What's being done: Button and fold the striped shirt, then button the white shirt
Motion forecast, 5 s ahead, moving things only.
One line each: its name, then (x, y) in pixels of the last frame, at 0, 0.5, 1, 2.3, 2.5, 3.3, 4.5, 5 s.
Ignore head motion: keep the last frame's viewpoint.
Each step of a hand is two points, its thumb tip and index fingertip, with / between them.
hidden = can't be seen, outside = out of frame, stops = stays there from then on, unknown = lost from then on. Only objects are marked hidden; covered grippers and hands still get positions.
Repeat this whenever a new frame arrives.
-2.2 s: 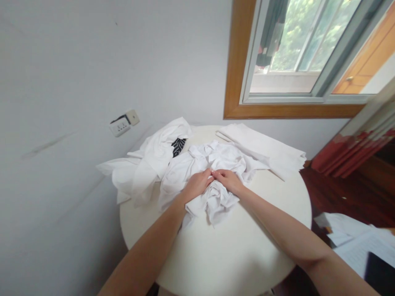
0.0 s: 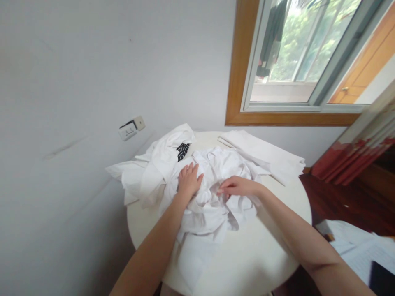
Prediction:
white button-up shirt: (209, 200) (208, 201) (211, 201) (203, 218) (122, 181) (161, 163) (149, 164) (149, 164)
white button-up shirt: (264, 154) (264, 154) (264, 154) (264, 154) (264, 154) (264, 154) (262, 149) (239, 168)
left hand: (201, 174)/(198, 165) (197, 161)/(192, 156) (200, 155)/(196, 155) unknown
right hand: (221, 190)/(217, 193) (221, 151)/(223, 143) (220, 149)/(222, 151) (240, 104)/(240, 102) (237, 134)/(234, 128) (234, 159)/(230, 158) (280, 157)/(275, 153) (225, 184)/(223, 183)

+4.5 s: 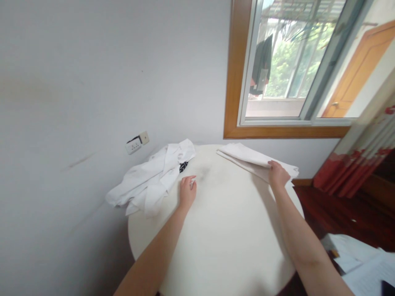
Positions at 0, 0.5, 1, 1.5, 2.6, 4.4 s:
white button-up shirt: (258, 160) (236, 179) (238, 182) (237, 183) (226, 207) (233, 209)
right hand: (273, 168)/(269, 164) (222, 194)/(220, 193) (251, 179)/(260, 179) (250, 164)/(247, 159) (232, 176)/(226, 173) unknown

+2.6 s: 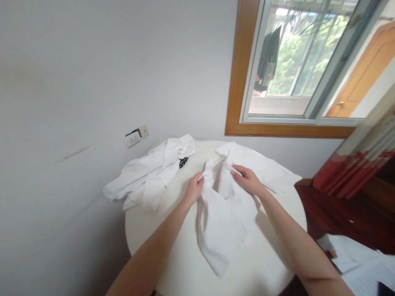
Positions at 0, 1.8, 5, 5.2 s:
white button-up shirt: (225, 206) (234, 208) (225, 239) (223, 242)

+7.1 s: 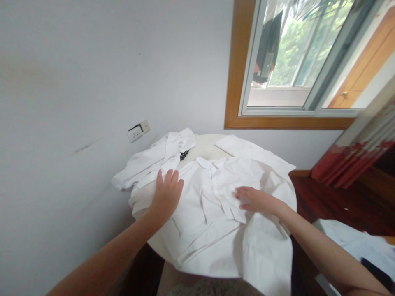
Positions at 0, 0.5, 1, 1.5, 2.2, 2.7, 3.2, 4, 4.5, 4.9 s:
left hand: (181, 188)/(184, 188) (214, 199)/(211, 198) (205, 165)/(209, 162) (204, 169)/(208, 164) (207, 168)/(210, 165) stops
right hand: (243, 207)/(234, 198) (231, 217)/(225, 199) (223, 172)/(218, 171) (213, 168)/(210, 165) (216, 165)/(215, 165) unknown

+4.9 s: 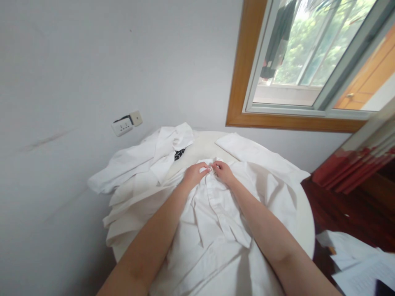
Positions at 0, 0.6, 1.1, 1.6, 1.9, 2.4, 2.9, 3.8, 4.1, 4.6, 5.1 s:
left hand: (209, 170)/(209, 169) (218, 183)/(221, 184) (214, 186)/(218, 180) (215, 184)/(215, 182) (215, 186)/(214, 184) (214, 185)/(214, 185) (213, 188)/(214, 187) (213, 185)/(214, 189) (201, 173)/(203, 175) (224, 191)/(225, 195) (219, 191)/(223, 188)
right hand: (213, 164)/(214, 169) (228, 155)/(227, 162) (231, 154)/(229, 163) (229, 155)/(228, 162) (226, 155)/(226, 163) (222, 156)/(221, 161) (218, 195)/(209, 182) (217, 190)/(220, 192) (232, 175)/(235, 178) (231, 175)/(232, 176) (237, 170)/(240, 174)

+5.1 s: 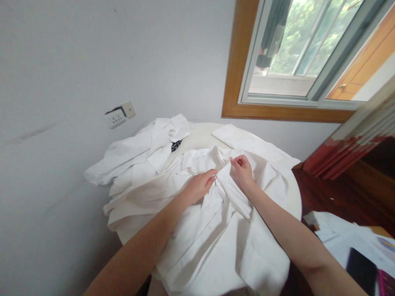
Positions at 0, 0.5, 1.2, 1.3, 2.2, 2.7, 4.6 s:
white button-up shirt: (208, 214) (210, 213) (211, 213) (210, 213) (209, 214) (211, 213) (210, 194)
left hand: (215, 178)/(219, 175) (216, 180)/(217, 180) (218, 182)/(215, 185) (217, 181)/(216, 184) (214, 177)/(214, 184) (206, 167)/(207, 172) (211, 168)/(213, 167)
right hand: (232, 158)/(235, 162) (227, 171)/(222, 165) (217, 184)/(217, 183) (217, 183)/(217, 181) (217, 183)/(218, 180) (225, 173)/(226, 173) (219, 162)/(216, 170)

